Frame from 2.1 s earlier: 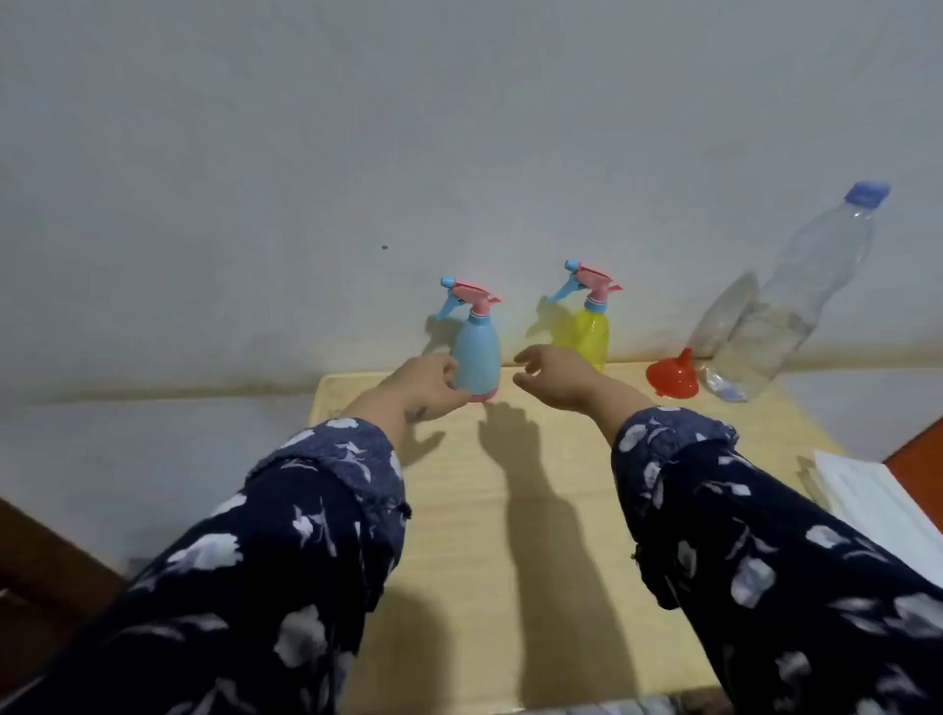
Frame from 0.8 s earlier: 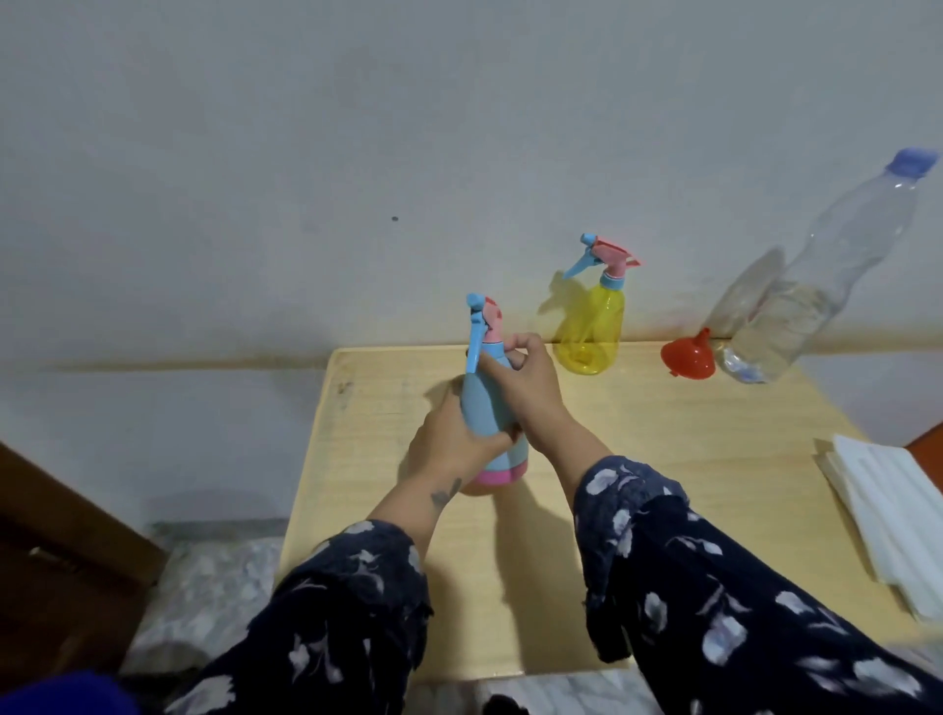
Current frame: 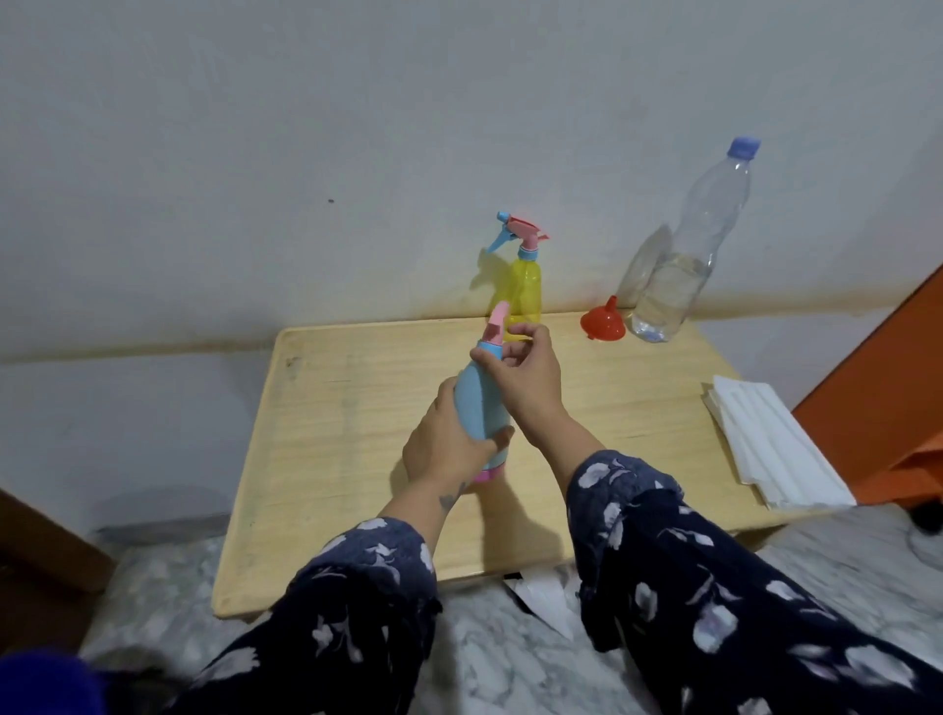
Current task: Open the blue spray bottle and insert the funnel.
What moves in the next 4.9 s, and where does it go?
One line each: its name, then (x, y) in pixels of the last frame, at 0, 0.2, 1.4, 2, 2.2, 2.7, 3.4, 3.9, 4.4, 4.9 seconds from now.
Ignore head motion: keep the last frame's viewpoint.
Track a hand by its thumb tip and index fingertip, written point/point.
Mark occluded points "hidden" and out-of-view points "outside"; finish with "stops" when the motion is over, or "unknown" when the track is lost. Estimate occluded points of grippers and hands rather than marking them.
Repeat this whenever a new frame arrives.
blue spray bottle body: (480, 408) (489, 420) (494, 444) (499, 444) (502, 440) (500, 443) (500, 442) (493, 441) (495, 430) (491, 449)
pink and blue spray nozzle: (497, 323) (478, 334) (543, 412) (544, 423) stops
red funnel: (604, 321) (604, 321) (604, 321) (604, 321) (604, 319) (594, 326) (554, 348) (538, 357) (543, 341) (491, 385)
left hand: (506, 430)/(459, 384) (519, 436)/(466, 398) (529, 461)/(477, 412) (537, 465)/(482, 413) (539, 461)/(484, 409) (535, 462)/(484, 410) (536, 461)/(484, 411) (530, 460)/(477, 412) (533, 452)/(479, 398) (531, 469)/(484, 415)
right hand: (473, 349)/(506, 329) (494, 363)/(494, 311) (549, 430)/(549, 411) (602, 350)/(616, 335) (602, 328)/(621, 312) (587, 330)/(617, 311) (552, 347)/(567, 333) (529, 367)/(534, 328) (515, 339)/(528, 298) (460, 409)/(482, 345)

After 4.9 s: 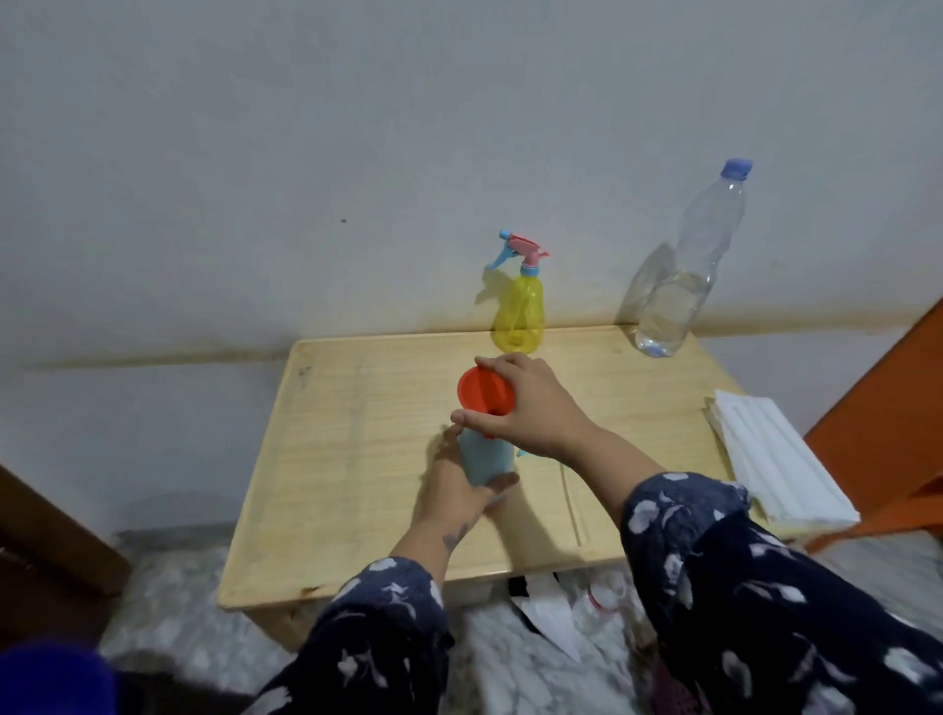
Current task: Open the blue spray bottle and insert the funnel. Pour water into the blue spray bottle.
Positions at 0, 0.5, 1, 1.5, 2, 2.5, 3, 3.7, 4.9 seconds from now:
clear plastic water bottle: (691, 265) (691, 265) (691, 265) (691, 265) (693, 254) (700, 269) (711, 360) (735, 392) (721, 388)
blue bottle cap: (737, 168) (737, 168) (737, 168) (737, 168) (725, 171) (740, 175) (764, 243) (765, 269) (781, 259)
left hand: (523, 475)/(480, 422) (461, 483)/(442, 428) (503, 333)/(491, 314) (675, 301)/(652, 269) (698, 306)/(653, 268) (698, 327)/(653, 280) (697, 428)/(651, 360) (794, 342)/(715, 267) (761, 349)/(712, 272)
right hand: (452, 413)/(477, 354) (460, 373)/(480, 349) (610, 365)/(616, 347) (714, 298)/(731, 267) (682, 269)/(708, 243) (688, 286)/(714, 252) (696, 380)/(731, 333) (759, 242)/(767, 257) (768, 262)/(748, 252)

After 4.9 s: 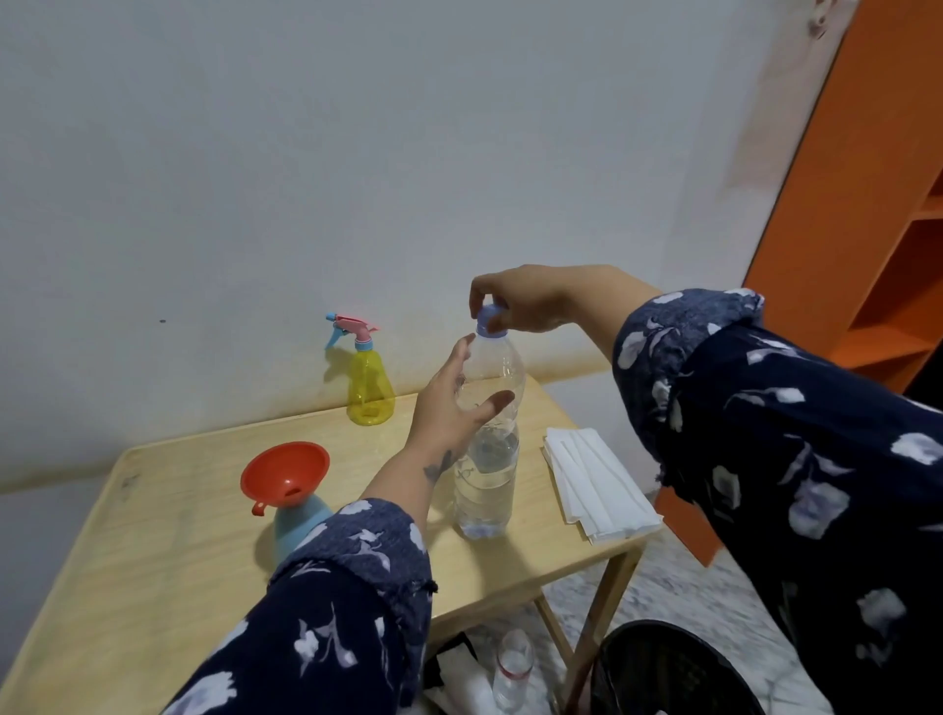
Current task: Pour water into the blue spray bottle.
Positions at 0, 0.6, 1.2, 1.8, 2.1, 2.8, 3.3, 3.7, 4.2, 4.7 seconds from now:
blue spray bottle body: (299, 525) (299, 525) (299, 525) (299, 525) (299, 525) (314, 532) (316, 539) stops
clear plastic water bottle: (488, 427) (490, 425) (491, 418) (488, 404) (479, 422) (472, 510) (469, 503) (465, 490) (459, 480) (458, 476)
blue bottle cap: (492, 317) (543, 381) (539, 524) stops
left hand: (509, 390)/(467, 332) (508, 387)/(467, 332) (508, 387)/(465, 334) (508, 377)/(463, 328) (467, 393)/(404, 354) (333, 527)/(279, 506) (324, 537)/(297, 507) stops
right hand: (485, 320)/(476, 314) (539, 385)/(532, 369) (534, 512)/(533, 491) (459, 440)/(522, 378) (459, 436)/(490, 362) (460, 521)/(412, 434) (477, 507)/(409, 431) (479, 489)/(403, 424) (474, 476)/(400, 417) (472, 470)/(398, 411)

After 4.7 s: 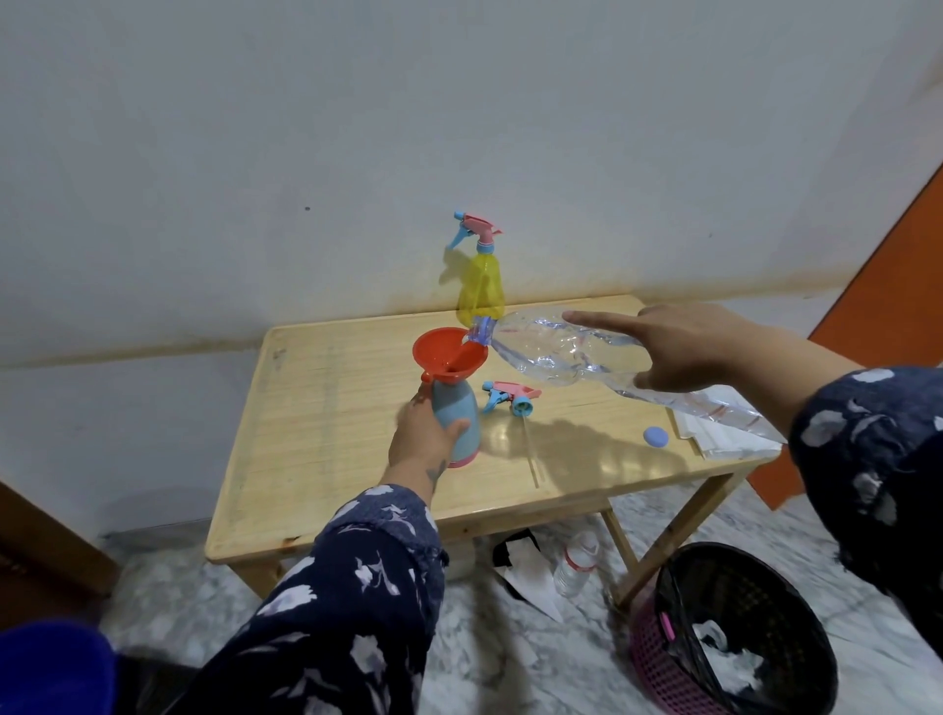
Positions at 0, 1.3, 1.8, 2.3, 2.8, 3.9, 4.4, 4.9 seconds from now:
clear plastic water bottle: (619, 369) (624, 359) (625, 358) (625, 368) (616, 359) (647, 288) (638, 271) (638, 271)
right hand: (627, 367)/(567, 300) (634, 359)/(574, 291) (635, 359)/(574, 294) (625, 369)/(571, 303) (596, 378)/(588, 282) (599, 327)/(675, 267) (474, 389)/(510, 316) (440, 355)/(464, 322)

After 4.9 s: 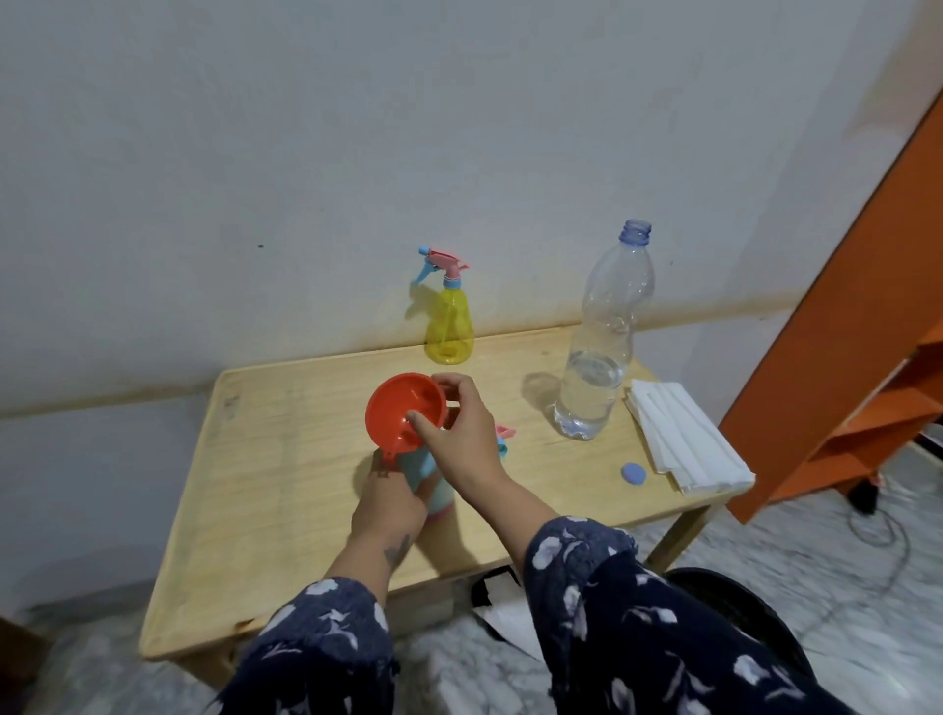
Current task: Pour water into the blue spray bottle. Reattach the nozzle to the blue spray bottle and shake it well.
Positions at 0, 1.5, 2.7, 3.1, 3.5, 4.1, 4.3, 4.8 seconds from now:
blue spray bottle body: (426, 478) (422, 464) (408, 459) (406, 438) (404, 368) (405, 352) (397, 356) (400, 374)
pink and blue spray nozzle: (504, 438) (504, 438) (458, 260) (428, 210) (395, 243) (395, 218) (383, 222) (407, 254)
red funnel: (405, 413) (510, 388) (517, 397) stops
left hand: (435, 470)/(404, 446) (448, 486)/(404, 432) (431, 471)/(400, 407) (434, 450)/(396, 380) (434, 371)/(395, 309) (434, 347)/(403, 297) (429, 354)/(394, 294) (429, 377)/(395, 315)
right hand: (407, 408)/(432, 370) (491, 395)/(540, 361) (449, 270)/(473, 266) (422, 227)/(451, 213) (388, 265)/(420, 246) (372, 259)/(390, 198) (383, 264)/(381, 208) (369, 288)/(387, 238)

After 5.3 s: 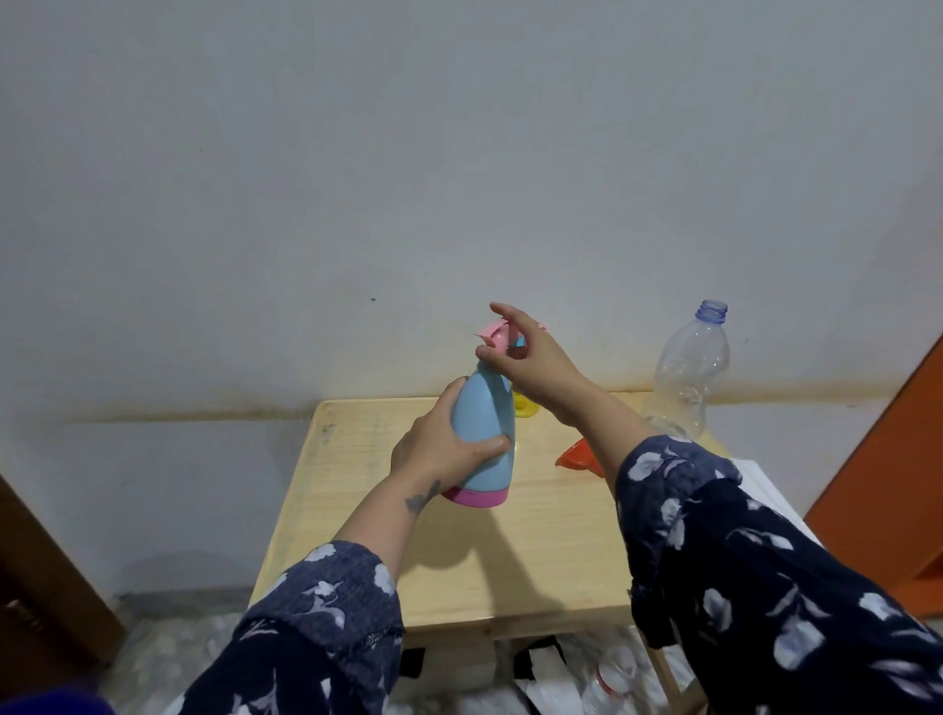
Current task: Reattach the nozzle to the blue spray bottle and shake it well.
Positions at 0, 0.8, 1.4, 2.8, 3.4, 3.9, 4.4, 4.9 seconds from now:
blue spray bottle body: (483, 433) (511, 493) (673, 670) (525, 585) (451, 425) (447, 382) (427, 380) (426, 384)
pink and blue spray nozzle: (501, 336) (529, 408) (634, 540) (495, 467) (452, 344) (441, 326) (421, 337) (421, 338)
left hand: (509, 437)/(478, 379) (543, 499)/(485, 453) (486, 603)/(468, 574) (489, 543)/(458, 536) (472, 450)/(435, 421) (454, 402)/(431, 363) (433, 396)/(412, 365) (429, 424)/(423, 412)
right hand: (474, 352)/(486, 307) (499, 412)/(525, 358) (605, 516)/(589, 517) (474, 453)/(468, 453) (432, 419)/(463, 390) (441, 381)/(458, 355) (423, 384)/(435, 356) (460, 398)/(466, 384)

